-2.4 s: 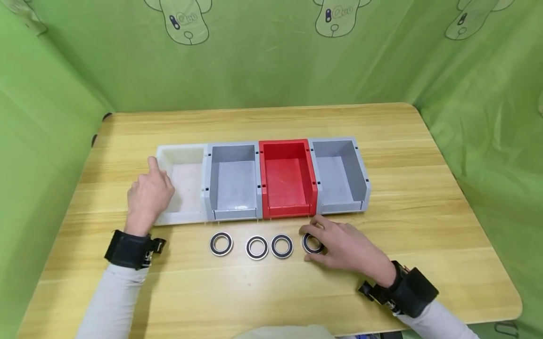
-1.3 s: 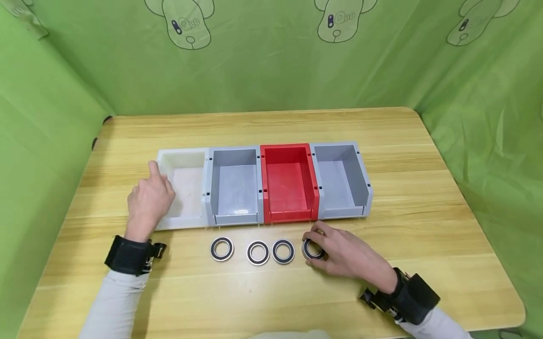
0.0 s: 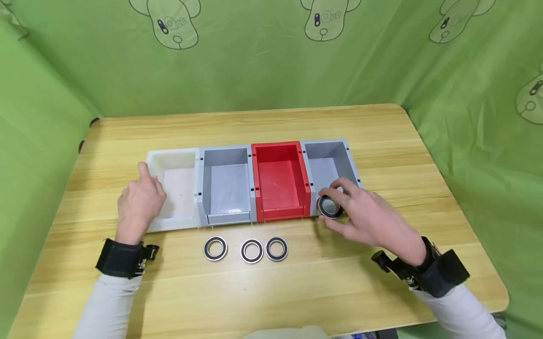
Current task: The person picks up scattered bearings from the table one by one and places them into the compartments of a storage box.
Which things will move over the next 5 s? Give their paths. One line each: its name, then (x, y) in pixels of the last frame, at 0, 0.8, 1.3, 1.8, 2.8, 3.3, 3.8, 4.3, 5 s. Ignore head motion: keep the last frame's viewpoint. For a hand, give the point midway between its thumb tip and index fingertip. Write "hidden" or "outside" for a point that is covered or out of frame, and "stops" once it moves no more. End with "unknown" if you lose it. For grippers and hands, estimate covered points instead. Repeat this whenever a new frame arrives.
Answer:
black and silver ring bearing: (330, 205) (338, 178) (335, 169) (330, 167) (322, 170) stops
right hand: (324, 205) (330, 181) (327, 170) (324, 168) (318, 171) (318, 174) (318, 174) (318, 171) (287, 185)

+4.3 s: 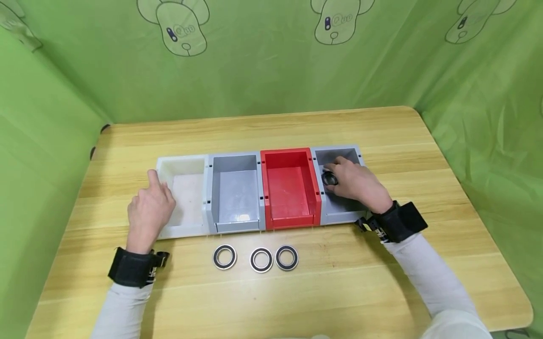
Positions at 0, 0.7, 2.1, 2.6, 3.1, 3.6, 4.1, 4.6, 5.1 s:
black and silver ring bearing: (287, 258) (287, 258) (285, 258) (285, 258) (286, 254) (291, 238) (293, 221) (291, 206) (286, 197)
right hand: (328, 177) (297, 194) (280, 263) (280, 264) (281, 259) (283, 240) (286, 224) (283, 210) (281, 201)

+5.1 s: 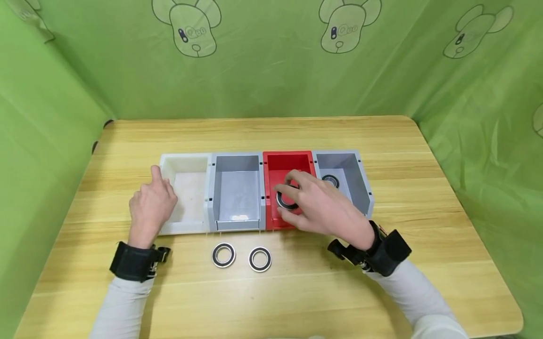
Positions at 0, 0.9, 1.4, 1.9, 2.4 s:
black and silver ring bearing: (288, 197) (286, 185) (285, 183) (283, 183) (280, 186)
right hand: (282, 200) (282, 188) (282, 184) (280, 186) (281, 191)

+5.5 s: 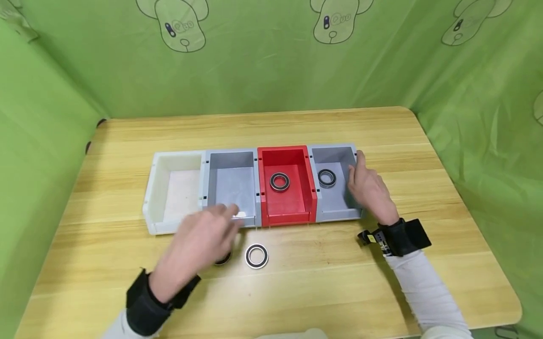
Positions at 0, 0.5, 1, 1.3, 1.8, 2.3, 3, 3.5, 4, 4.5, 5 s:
black and silver ring bearing: (256, 256) (260, 256) (260, 254) (260, 252) (261, 251) (258, 247) (245, 228) (237, 199) (238, 180) stops
left hand: (239, 219) (265, 259) (265, 260) (261, 258) (261, 257) (261, 254) (253, 234) (242, 204) (244, 185) stops

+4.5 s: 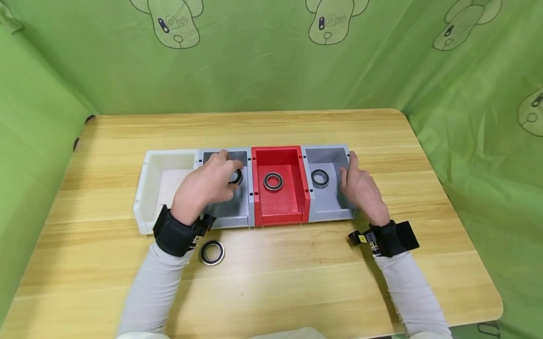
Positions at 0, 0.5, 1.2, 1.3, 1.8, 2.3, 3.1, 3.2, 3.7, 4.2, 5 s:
left hand: (241, 178) (237, 181) (238, 183) (238, 183) (237, 185) (239, 188) (224, 246) (223, 251) (225, 258) stops

